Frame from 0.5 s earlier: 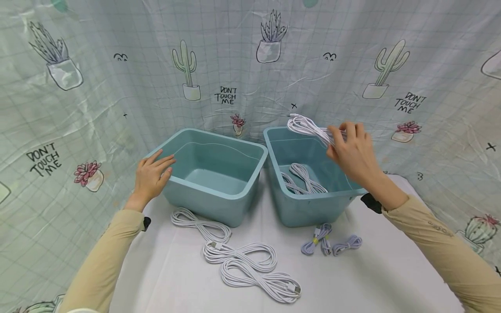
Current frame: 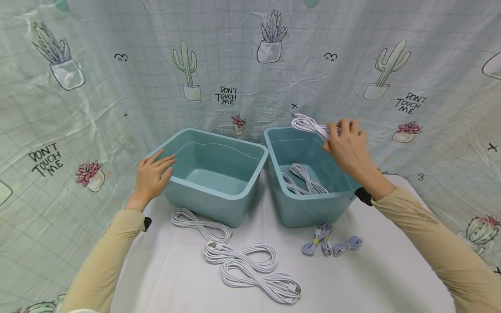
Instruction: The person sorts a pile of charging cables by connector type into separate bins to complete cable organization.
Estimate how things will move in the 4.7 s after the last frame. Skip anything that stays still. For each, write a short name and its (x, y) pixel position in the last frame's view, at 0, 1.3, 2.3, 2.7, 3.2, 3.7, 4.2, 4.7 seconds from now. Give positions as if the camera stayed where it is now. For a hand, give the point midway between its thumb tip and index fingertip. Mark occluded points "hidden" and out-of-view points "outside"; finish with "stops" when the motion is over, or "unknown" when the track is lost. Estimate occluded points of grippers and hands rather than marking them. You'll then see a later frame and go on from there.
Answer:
right hand: (328, 131) (314, 131) (314, 147) (306, 160) (290, 179) (281, 204) (274, 231) (269, 258)

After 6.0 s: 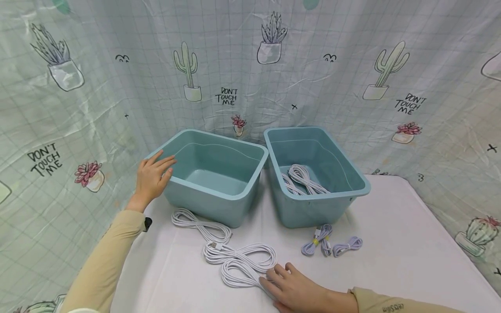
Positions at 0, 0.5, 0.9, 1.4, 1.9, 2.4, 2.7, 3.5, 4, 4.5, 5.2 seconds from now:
coiled white charging cable: (258, 281) (260, 281) (260, 280) (261, 278) (261, 277) (260, 268) (260, 259) (265, 221) (272, 192) (270, 162) (253, 140)
right hand: (264, 294) (265, 292) (267, 290) (267, 289) (267, 285) (267, 277) (269, 268) (276, 232) (283, 202) (281, 172) (260, 147)

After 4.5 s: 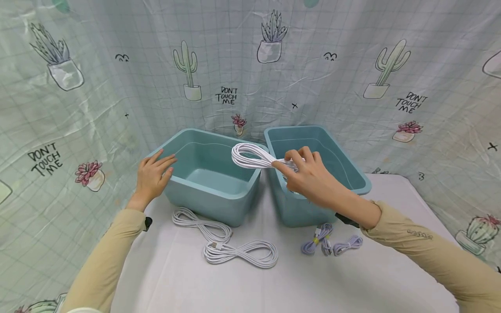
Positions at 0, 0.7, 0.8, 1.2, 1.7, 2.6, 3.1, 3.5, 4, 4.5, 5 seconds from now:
coiled white charging cable: (270, 162) (253, 139) (249, 137) (234, 128) (221, 128) (214, 131) (221, 182) stops
right hand: (281, 171) (260, 146) (254, 145) (240, 133) (223, 134) (213, 138) (215, 139) (221, 137) (236, 136) (242, 139) (241, 141)

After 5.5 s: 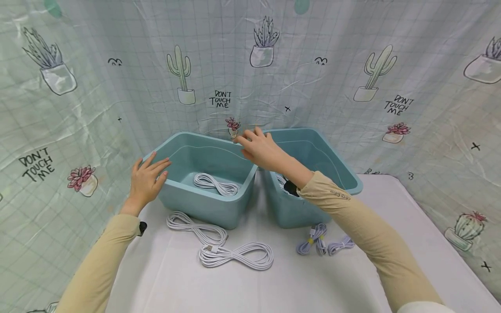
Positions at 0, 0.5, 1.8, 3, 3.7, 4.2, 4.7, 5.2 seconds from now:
coiled white charging cable: (236, 256) (236, 256) (236, 256) (236, 256) (235, 256) (235, 255) (236, 253) (245, 244)
right hand: (236, 148) (237, 166) (243, 216) (239, 255) (236, 260) (237, 258) (239, 256) (248, 246)

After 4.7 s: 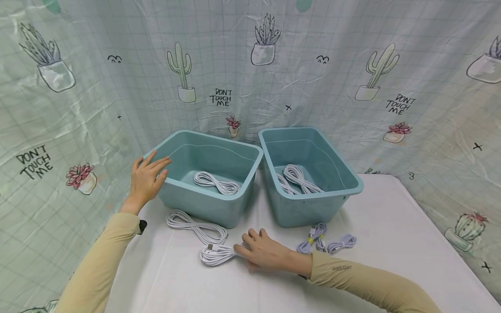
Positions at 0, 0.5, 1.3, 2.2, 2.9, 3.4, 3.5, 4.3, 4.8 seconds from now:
coiled white charging cable: (236, 253) (245, 244) (267, 213) (307, 155) (310, 141) (309, 152) (300, 183) stops
right hand: (239, 255) (248, 246) (277, 219) (311, 163) (313, 147) (313, 147) (312, 146) (302, 135) (294, 137)

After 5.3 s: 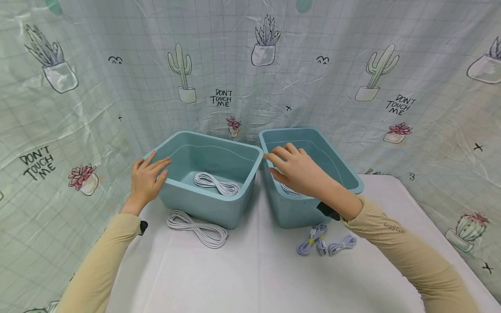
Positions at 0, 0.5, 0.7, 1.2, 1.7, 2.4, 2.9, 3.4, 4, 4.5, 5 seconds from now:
coiled white charging cable: (196, 227) (196, 227) (196, 227) (196, 227) (196, 227) (197, 227) (197, 227) (199, 230) (199, 233) (206, 234) (224, 230)
right hand: (266, 165) (237, 199) (228, 210) (211, 231) (208, 238) (200, 243) (199, 241) (202, 245) (206, 246) (212, 246) (233, 242)

